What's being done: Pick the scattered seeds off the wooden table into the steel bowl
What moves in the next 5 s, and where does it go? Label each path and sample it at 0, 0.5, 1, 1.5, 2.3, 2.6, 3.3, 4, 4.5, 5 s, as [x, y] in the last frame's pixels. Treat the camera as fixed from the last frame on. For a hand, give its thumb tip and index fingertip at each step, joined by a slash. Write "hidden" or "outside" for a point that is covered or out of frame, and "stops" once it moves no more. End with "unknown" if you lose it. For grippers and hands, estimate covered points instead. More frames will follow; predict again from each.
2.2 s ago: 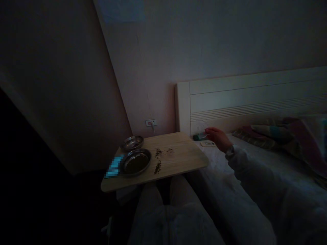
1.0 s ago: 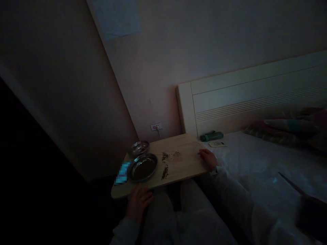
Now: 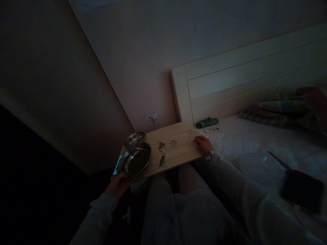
large steel bowl of green seeds: [137, 161] [152, 212] [164, 190] [169, 184] [172, 188] [173, 188] [171, 187] stops
clear plastic lid: [192, 137] [192, 137] [192, 136] [177, 147] [160, 161] [158, 158] [154, 166] [159, 147] [174, 153] [170, 154]
left hand: [129, 176]/[129, 168] [135, 212]/[137, 209] [154, 200]/[156, 194] [162, 194]/[164, 188] [165, 195]/[166, 188] [164, 195]/[166, 187] [163, 195]/[164, 187] [163, 196]/[165, 188] [164, 195]/[162, 193] [163, 195]/[163, 190]
right hand: [195, 139]/[195, 139] [195, 139]/[195, 139] [196, 137]/[195, 137] [184, 148]/[181, 149] [162, 167]/[159, 165] [160, 159]/[159, 160] [158, 165]/[157, 166] [161, 145]/[162, 147] [180, 150]/[179, 152] [175, 153]/[175, 155]

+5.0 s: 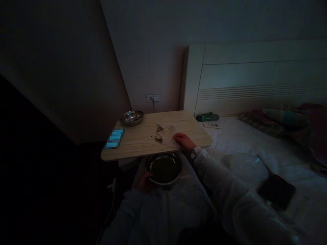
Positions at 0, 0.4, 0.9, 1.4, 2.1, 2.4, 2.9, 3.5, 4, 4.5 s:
clear plastic lid: [168, 139] [168, 138] [167, 138] [167, 139] [167, 139] [167, 140] [166, 141] [164, 148] [169, 136] [166, 141]
right hand: [174, 139]/[173, 141] [173, 136]/[172, 139] [172, 137]/[171, 139] [172, 137]/[171, 139] [172, 138]/[171, 139] [172, 138]/[171, 140] [171, 139]/[170, 141] [168, 145]/[168, 147] [174, 134]/[173, 136] [169, 138]/[168, 140]

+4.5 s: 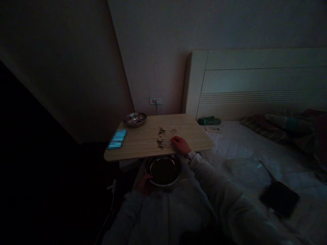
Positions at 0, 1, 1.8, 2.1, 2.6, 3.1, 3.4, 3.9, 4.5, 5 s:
clear plastic lid: [168, 143] [167, 148] [165, 146] [168, 147] [174, 140] [172, 143] [176, 138] [175, 140] [171, 145] [169, 144]
right hand: [171, 140]/[170, 142] [171, 145]/[171, 147] [169, 147]/[168, 149] [172, 145]/[172, 147] [178, 138]/[178, 140] [177, 140]/[177, 143] [181, 137]/[181, 139] [180, 138]/[180, 140] [176, 141]/[176, 144] [174, 142]/[174, 144]

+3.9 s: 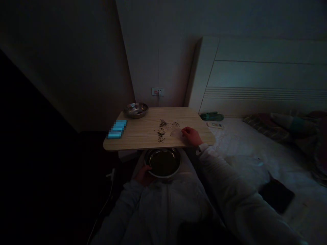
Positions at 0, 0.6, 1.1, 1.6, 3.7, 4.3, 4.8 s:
clear plastic lid: [177, 133] [173, 137] [170, 137] [169, 137] [168, 133] [163, 133] [165, 132]
right hand: [182, 131]/[181, 133] [178, 134]/[178, 137] [175, 134]/[175, 137] [174, 136]/[173, 137] [173, 131]/[172, 133] [167, 131]/[165, 132] [170, 131]/[167, 132]

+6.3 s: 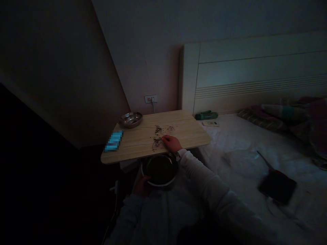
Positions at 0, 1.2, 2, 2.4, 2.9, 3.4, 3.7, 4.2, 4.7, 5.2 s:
clear plastic lid: [158, 141] [157, 141] [161, 138] [160, 138] [161, 139] [160, 140] [159, 140] [159, 142] [164, 137] [163, 139]
right hand: [162, 139]/[160, 140] [160, 140]/[159, 142] [165, 136]/[164, 138] [166, 136]/[164, 138] [165, 137]/[163, 138] [164, 138]/[163, 140] [164, 138]/[163, 140] [163, 141]/[162, 144] [169, 135]/[168, 137] [168, 136]/[166, 138]

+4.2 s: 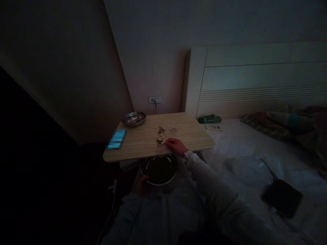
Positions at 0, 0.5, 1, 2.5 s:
clear plastic lid: [161, 144] [167, 138] [166, 140] [164, 143]
right hand: [166, 143]/[165, 145] [172, 137]/[170, 139] [171, 137]/[169, 139] [168, 141]/[166, 142]

